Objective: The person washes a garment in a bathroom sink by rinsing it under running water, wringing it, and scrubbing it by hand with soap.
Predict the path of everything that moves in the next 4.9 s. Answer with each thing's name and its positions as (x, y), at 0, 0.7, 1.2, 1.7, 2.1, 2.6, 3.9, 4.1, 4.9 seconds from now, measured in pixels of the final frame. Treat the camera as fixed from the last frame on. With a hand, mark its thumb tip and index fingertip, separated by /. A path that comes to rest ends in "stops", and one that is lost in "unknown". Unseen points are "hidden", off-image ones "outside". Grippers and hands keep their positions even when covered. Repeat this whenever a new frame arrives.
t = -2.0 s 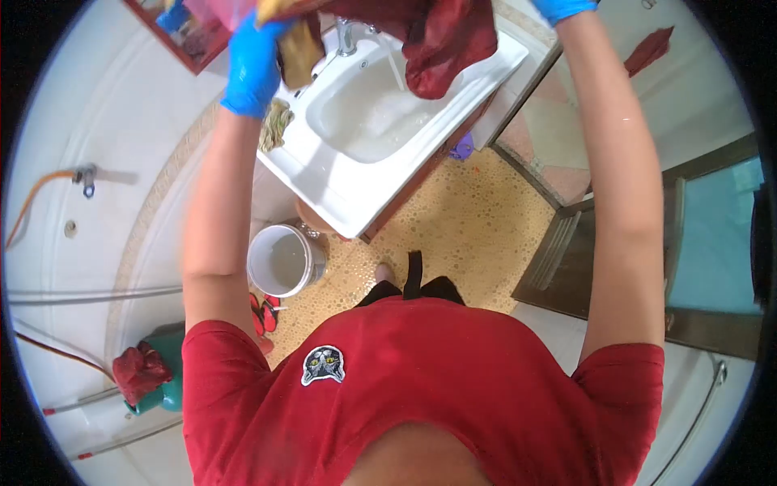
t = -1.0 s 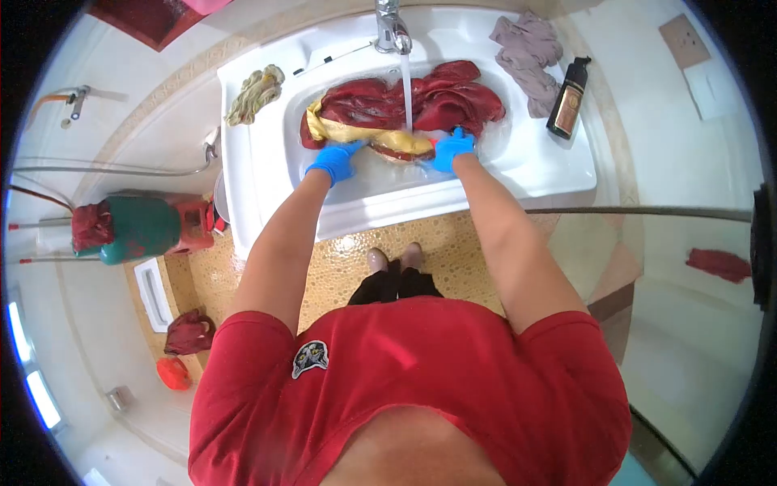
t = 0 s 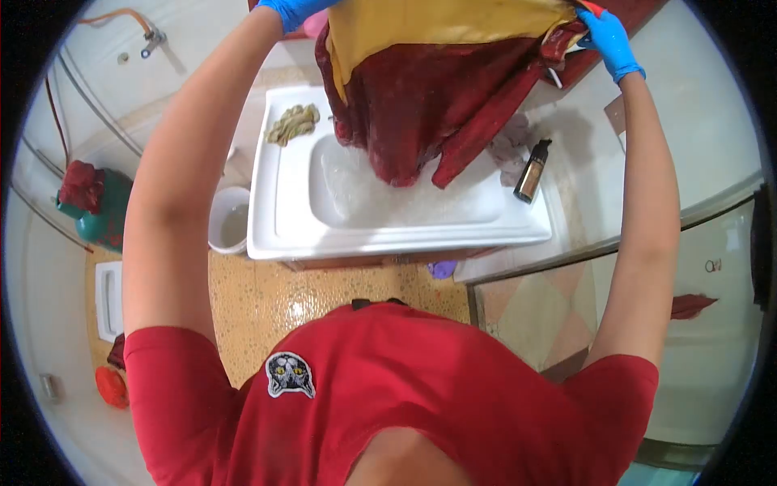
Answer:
maroon garment with large yellow panel: (431, 73) (391, 170) (364, 199) (361, 185) (359, 185) (379, 198) (426, 182) stops
left hand: outside (327, 152)/(328, 133) (307, 217)/(305, 203) (311, 169)/(299, 163) (362, 189)/(373, 186) (352, 191)/(344, 182) (372, 173)/(381, 175) (359, 181)/(373, 177) (366, 183)/(380, 181)
right hand: (579, 15)/(571, 11) (447, 134)/(444, 140) (378, 195)/(372, 182) (391, 144)/(375, 150) (395, 173)/(381, 174) (427, 209)/(428, 203) (367, 173)/(382, 183) (356, 188)/(370, 197) (364, 164)/(376, 177)

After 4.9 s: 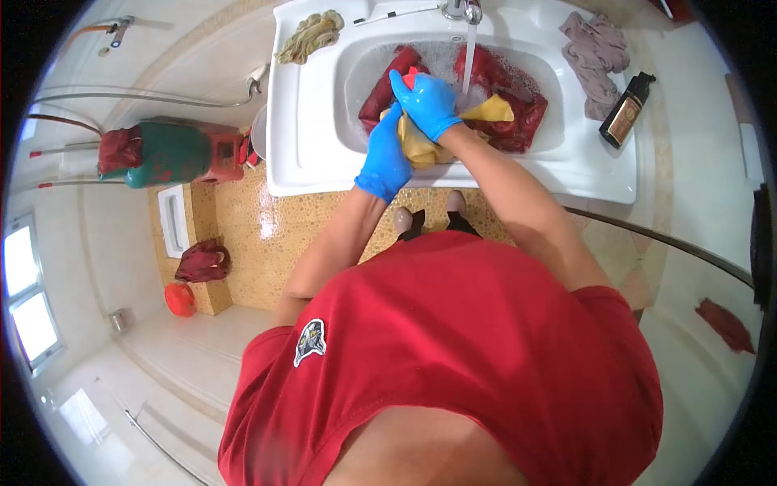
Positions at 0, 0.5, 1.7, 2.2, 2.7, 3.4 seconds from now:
maroon garment with large yellow panel: (474, 114) (463, 118) (437, 127) (455, 103) (464, 109) (459, 107)
left hand: (390, 107)/(412, 102) (385, 110)/(405, 103) (369, 93)/(410, 93) (406, 120)/(408, 107) (389, 94)/(400, 81) (431, 128)/(434, 103)
right hand: (380, 87)/(402, 100) (370, 111)/(396, 116) (401, 85)/(397, 105) (514, 66)/(496, 64) (561, 94)/(548, 76) (487, 153)/(487, 123)

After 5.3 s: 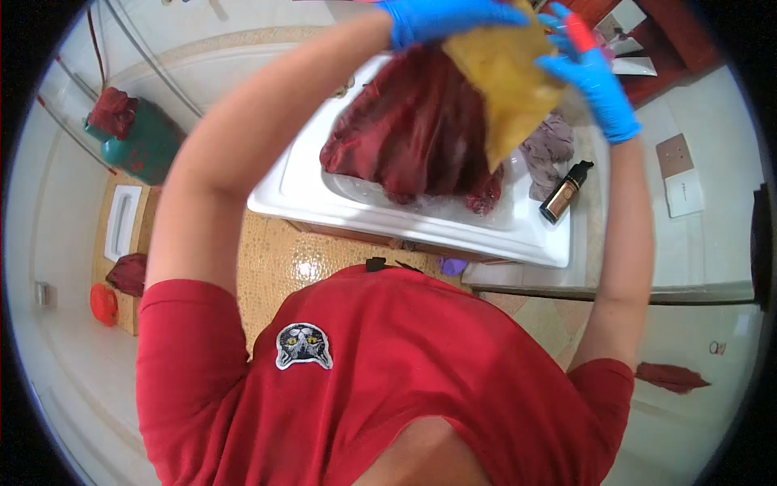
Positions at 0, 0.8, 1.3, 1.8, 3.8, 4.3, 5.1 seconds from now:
maroon garment with large yellow panel: (437, 115) (480, 136) (480, 131) (481, 126) hidden (496, 122) (422, 165)
left hand: (516, 19)/(505, 13) (406, 166)/(401, 152) unknown
right hand: (544, 59)/(546, 15) (575, 82)/(570, 65) unknown

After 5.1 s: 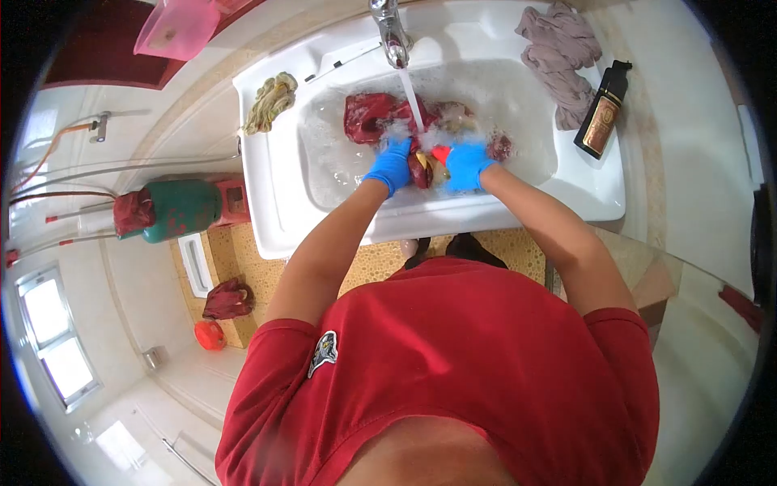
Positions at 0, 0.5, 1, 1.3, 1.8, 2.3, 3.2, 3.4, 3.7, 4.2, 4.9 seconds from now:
maroon garment with large yellow panel: (410, 134) (403, 155) (286, 120) (246, 119) (366, 157) (390, 157) (348, 168) (330, 175) (339, 188) (252, 202) (252, 254)
left hand: (410, 164)/(414, 140) (389, 162)/(386, 145) (207, 127)/(198, 91) (121, 170)/(118, 103) (293, 157)/(296, 145) (381, 192)/(382, 153) (376, 179)/(329, 128) (334, 179)/(317, 141) (305, 187)/(293, 163) (184, 210)/(159, 176) (227, 263)/(183, 236)
right hand: (450, 187)/(444, 159) (447, 190)/(435, 156) (400, 181)/(403, 101) (355, 154)/(360, 118) (452, 146)/(452, 112) (440, 197)/(422, 165) (334, 182)/(332, 133) (317, 196)/(329, 159) (328, 34)/outside (340, 56)/(330, 21) (233, 213)/(221, 193)

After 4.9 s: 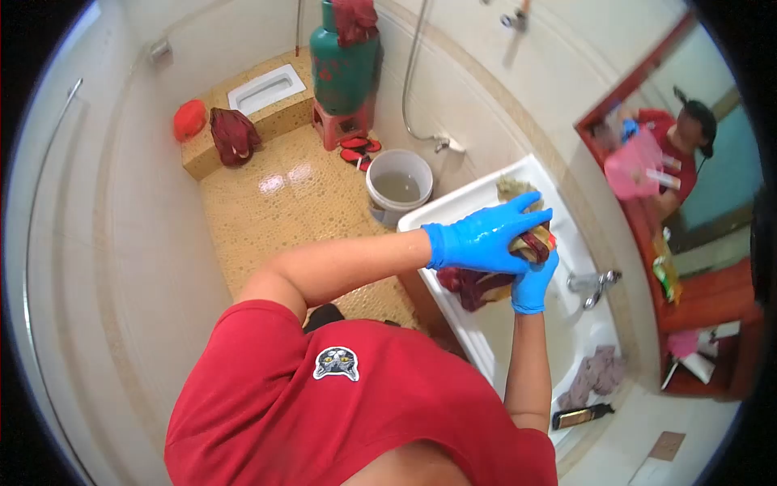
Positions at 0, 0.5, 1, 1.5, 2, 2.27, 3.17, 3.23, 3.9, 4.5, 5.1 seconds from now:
maroon garment with large yellow panel: (504, 270) (467, 93) (372, 22) (357, 10) outside outside outside outside (367, 1) (356, 8) (356, 8)
maroon garment with red trim: (234, 135) (234, 135) (234, 135) (234, 135) (234, 135) (234, 135) (236, 128) (236, 125) (236, 75) (271, 100) (395, 179)
left hand: (524, 264)/(548, 218) (243, 167)/(244, 164) (206, 203)/(209, 205) (194, 198)/(198, 204) (189, 117)/(192, 122) (206, 102)/(205, 107) (224, 113)/(222, 117) (224, 111)/(223, 114) (220, 69)/(223, 67) (229, 56)/(244, 53) (289, 45)/(312, 40)
right hand: (523, 239)/(532, 222) (522, 49)/(528, 43) outside outside (349, 1)/outside outside (366, 2)/(379, 4) (373, 3)/(386, 5) outside (264, 149)/(260, 144) (312, 228)/(351, 241)

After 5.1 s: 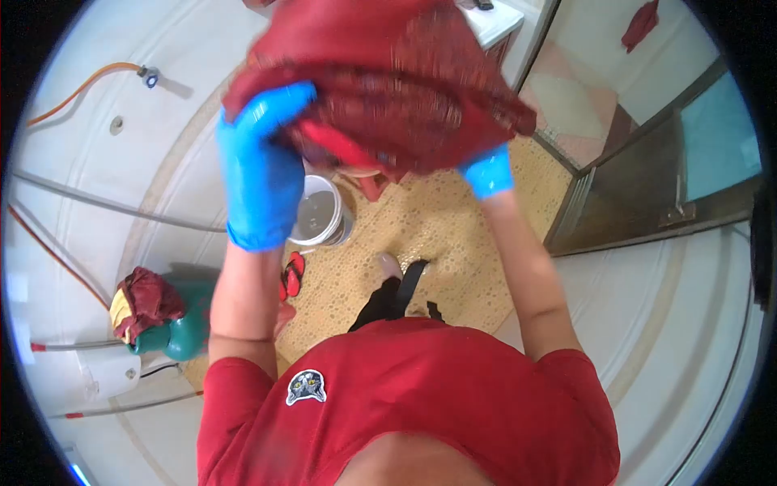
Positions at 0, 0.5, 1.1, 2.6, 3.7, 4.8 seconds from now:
maroon garment with red trim: (376, 85) (408, 12) (412, 47) (406, 63) (418, 37) (422, 45)
left hand: (291, 100)/(291, 66) (339, 14)/(342, 10) (415, 63)/(402, 37) (409, 73)/(401, 67) (441, 21)/(428, 22) (428, 43)/(421, 36)
right hand: (461, 113)/(453, 86) outside (439, 35)/(430, 24) (434, 56)/(430, 57) (435, 27)/(415, 15) (436, 18)/(428, 18)

